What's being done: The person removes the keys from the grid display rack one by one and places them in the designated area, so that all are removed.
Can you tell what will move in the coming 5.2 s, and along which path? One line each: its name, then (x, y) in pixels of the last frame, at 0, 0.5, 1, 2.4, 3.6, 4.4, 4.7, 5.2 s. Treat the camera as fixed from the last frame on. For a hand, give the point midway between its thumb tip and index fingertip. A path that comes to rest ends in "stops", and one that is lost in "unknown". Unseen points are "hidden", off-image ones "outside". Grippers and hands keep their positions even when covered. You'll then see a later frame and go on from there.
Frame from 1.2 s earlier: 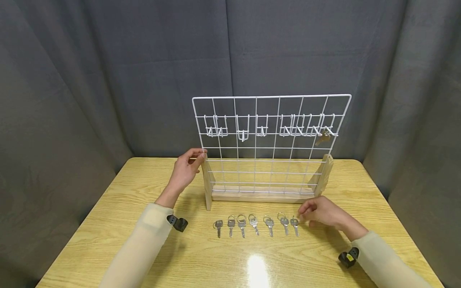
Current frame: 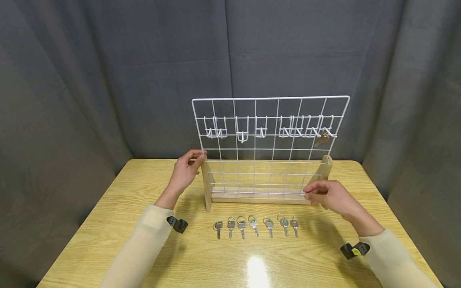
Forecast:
metal key on a ring: (323, 138) (323, 138) (323, 138) (322, 140) (324, 139) (327, 146) (328, 149) (324, 155)
right hand: (301, 191) (303, 182) (306, 172) (319, 145) (319, 141) (326, 144) (327, 147) (323, 152)

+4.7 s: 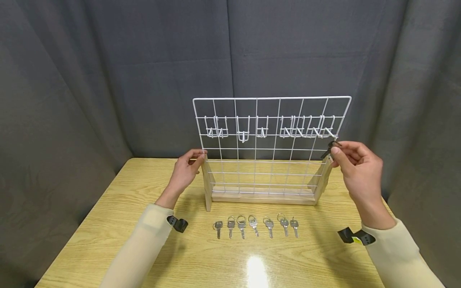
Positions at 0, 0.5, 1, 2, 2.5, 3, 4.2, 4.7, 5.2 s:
metal key on a ring: (329, 150) (325, 155) (319, 164) (308, 187) (305, 196) (306, 207) (305, 223) stops
right hand: (328, 147) (324, 153) (316, 160) (307, 182) (305, 190) (304, 199) (302, 214) stops

